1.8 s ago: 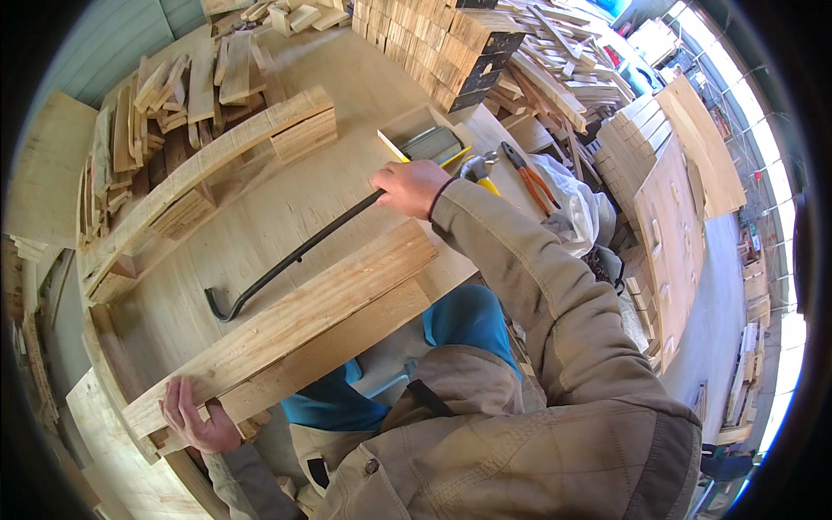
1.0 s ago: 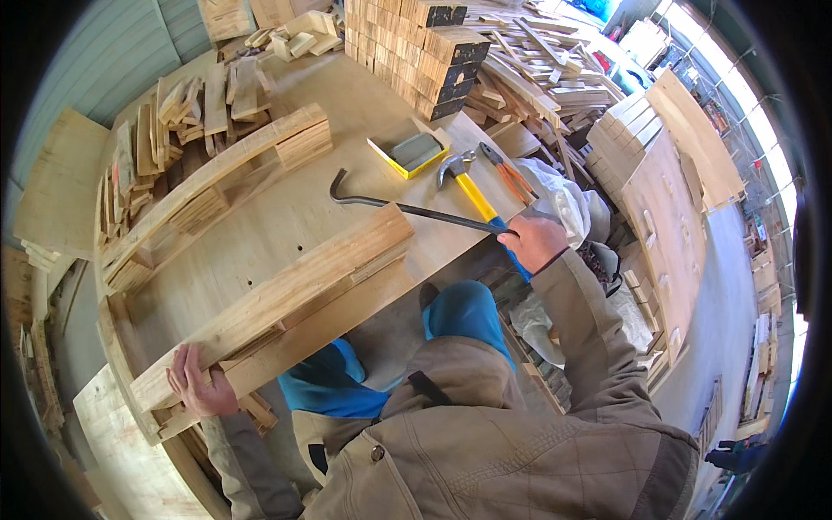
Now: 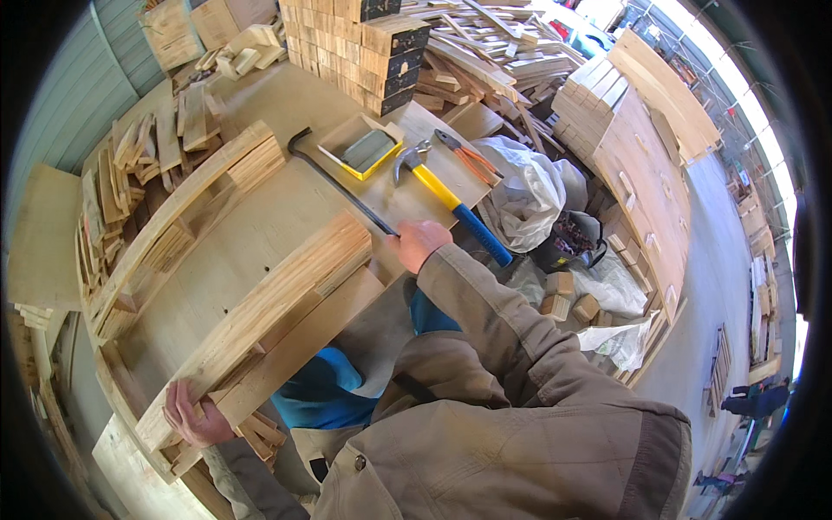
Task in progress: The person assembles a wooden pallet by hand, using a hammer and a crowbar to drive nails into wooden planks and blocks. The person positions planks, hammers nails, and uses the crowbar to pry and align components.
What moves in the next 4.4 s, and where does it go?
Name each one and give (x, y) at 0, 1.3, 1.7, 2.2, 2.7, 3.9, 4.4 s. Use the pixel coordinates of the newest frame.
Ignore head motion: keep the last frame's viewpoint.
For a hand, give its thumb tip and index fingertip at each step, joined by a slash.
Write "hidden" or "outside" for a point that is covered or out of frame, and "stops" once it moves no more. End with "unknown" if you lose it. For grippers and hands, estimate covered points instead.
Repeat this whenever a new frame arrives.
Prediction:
wooden pallet runner of planks and blocks: (254, 328) (229, 280) (234, 287) (235, 294) (235, 293) (243, 279) (252, 297)
left hand: (198, 404)/(180, 381) (165, 319)/(158, 312) (165, 333)/(162, 320) (201, 341)/(187, 328) (214, 348)/(194, 317) (213, 348)/(188, 328) (224, 361)/(200, 338)
right hand: (390, 238)/(406, 239) (475, 279)/(482, 275) (479, 282)/(487, 277) (488, 260)/(496, 255) (495, 268)/(503, 264) (509, 276)/(514, 274) (511, 275)/(515, 272)

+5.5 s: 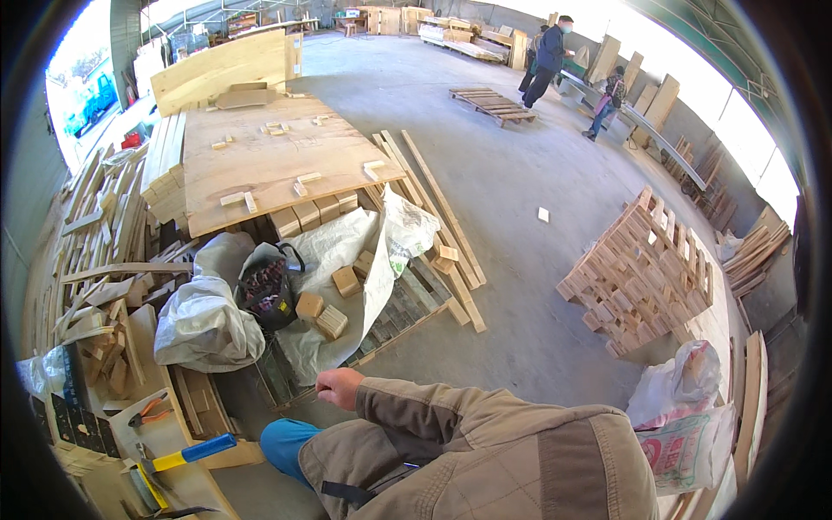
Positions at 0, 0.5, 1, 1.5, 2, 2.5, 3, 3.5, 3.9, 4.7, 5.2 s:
claw hammer with yellow and blue handle: (179, 458) (179, 458) (179, 458) (179, 458) (188, 454) (185, 450) (181, 429) (223, 403) (234, 424) (264, 429) (264, 429)
right hand: (321, 396)/(320, 391) (284, 427)/(290, 421) (271, 425)/(256, 408) (210, 449)/(188, 427) (215, 456)/(195, 437) (211, 444)/(195, 435) (218, 440)/(203, 422) (246, 426)/(243, 417) (258, 443)/(255, 435) (283, 444)/(284, 441) (282, 445)/(283, 443)

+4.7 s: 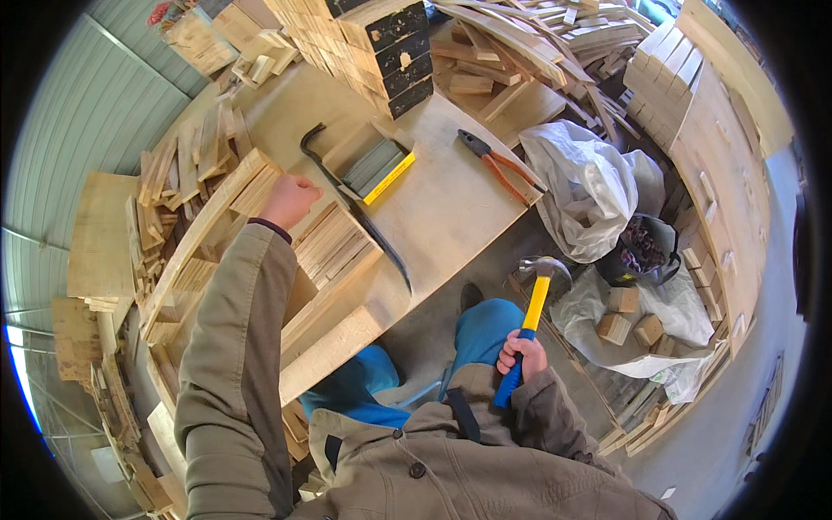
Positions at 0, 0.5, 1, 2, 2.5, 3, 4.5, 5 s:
black steel crowbar: (354, 207) (354, 211) (352, 204) (188, 292) (141, 335) (209, 318) (117, 359) (118, 347)
left hand: (320, 190)/(312, 194) (333, 181)/(332, 189) (332, 171)/(333, 183) (145, 216)/(158, 218) (117, 282)/(130, 295) (133, 256)/(148, 256) (148, 255)/(183, 276) (133, 257)/(170, 278)
right hand: (514, 341)/(515, 339) (513, 340)/(512, 337) (511, 339)/(510, 335) (512, 328)/(512, 326) (499, 330)/(511, 336) (492, 324)/(498, 332) (514, 331)/(514, 329) (515, 331)/(513, 329)

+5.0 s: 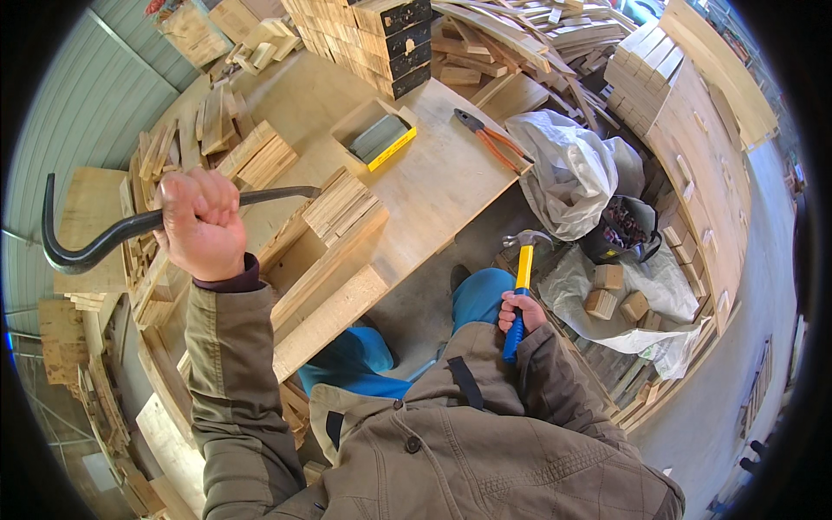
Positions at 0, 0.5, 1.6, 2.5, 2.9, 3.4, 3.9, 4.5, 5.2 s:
black steel crowbar: (162, 218) (217, 172) (242, 87) (238, 104) (243, 106) (250, 106) (264, 111) (276, 113) (291, 112)
claw hammer with yellow and blue handle: (521, 286) (521, 286) hidden outside hidden hidden hidden hidden hidden
left hand: (164, 181)/(194, 212) (261, 137)/(263, 174) (279, 74)/(277, 109) (274, 79)/(267, 124) (278, 81)/(271, 126) (289, 85)/(284, 126) (303, 93)/(289, 133) (314, 103)/(309, 125) (326, 102)/(330, 111)

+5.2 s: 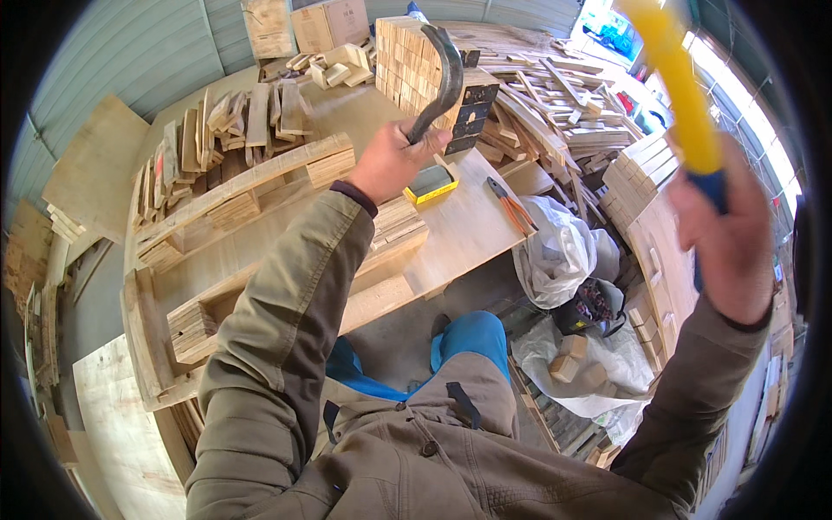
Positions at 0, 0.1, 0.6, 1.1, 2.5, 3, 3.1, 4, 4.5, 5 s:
black steel crowbar: (416, 133) (413, 133) (414, 136) (412, 135) (407, 142) (383, 130) (364, 121) (297, 165) (269, 225) (261, 224)
claw hammer with yellow and blue handle: (692, 117) (772, 124) (679, 137) (616, 139) (755, 146) (692, 135) (729, 126) (560, 224) (557, 270) (541, 287)
left hand: (449, 137)/(437, 144) (447, 137)/(436, 141) (451, 141)/(435, 150) (447, 140)/(427, 154) (445, 144)/(417, 162) (419, 133)/(404, 150) (398, 115)/(386, 137) (342, 139)/(334, 174) (217, 211)/(233, 230) (209, 207)/(228, 229)
right hand: (686, 184)/(687, 144) (734, 135)/(724, 95) (669, 195)/(673, 157) (631, 218)/(643, 171) (692, 162)/(685, 137) (669, 180)/(666, 150) (687, 156)/(685, 132) (554, 260)/(566, 257) (550, 299)/(559, 294) (541, 320)/(548, 314)

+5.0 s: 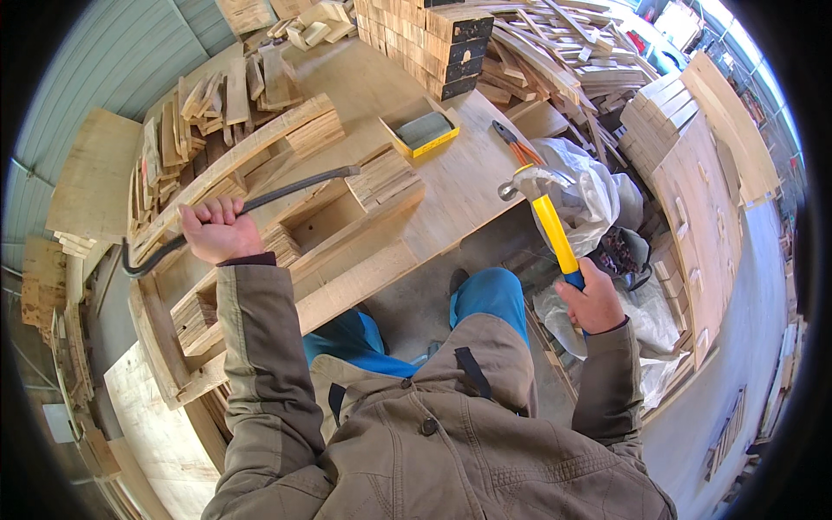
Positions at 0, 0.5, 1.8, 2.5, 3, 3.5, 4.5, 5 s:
black steel crowbar: (238, 211) (214, 204) (331, 100) (331, 111) (306, 116) (312, 113) (304, 123) (298, 133)
claw hammer with yellow and blue handle: (560, 247) (556, 255) (572, 25) (607, 63) (542, 128) hidden hidden (644, 36)
left hand: (181, 205)/(204, 223) (192, 170)/(214, 197) (370, 91)/(350, 123) (368, 98)/(342, 133) (351, 96)/(325, 133) (353, 95)/(321, 131) (346, 102)/(322, 139) (341, 110)/(323, 145)
right hand: (561, 285)/(569, 278) (558, 294)/(568, 287) (661, 205)/(646, 104) (657, 218)/(665, 115) (610, 219)/(620, 171) unknown

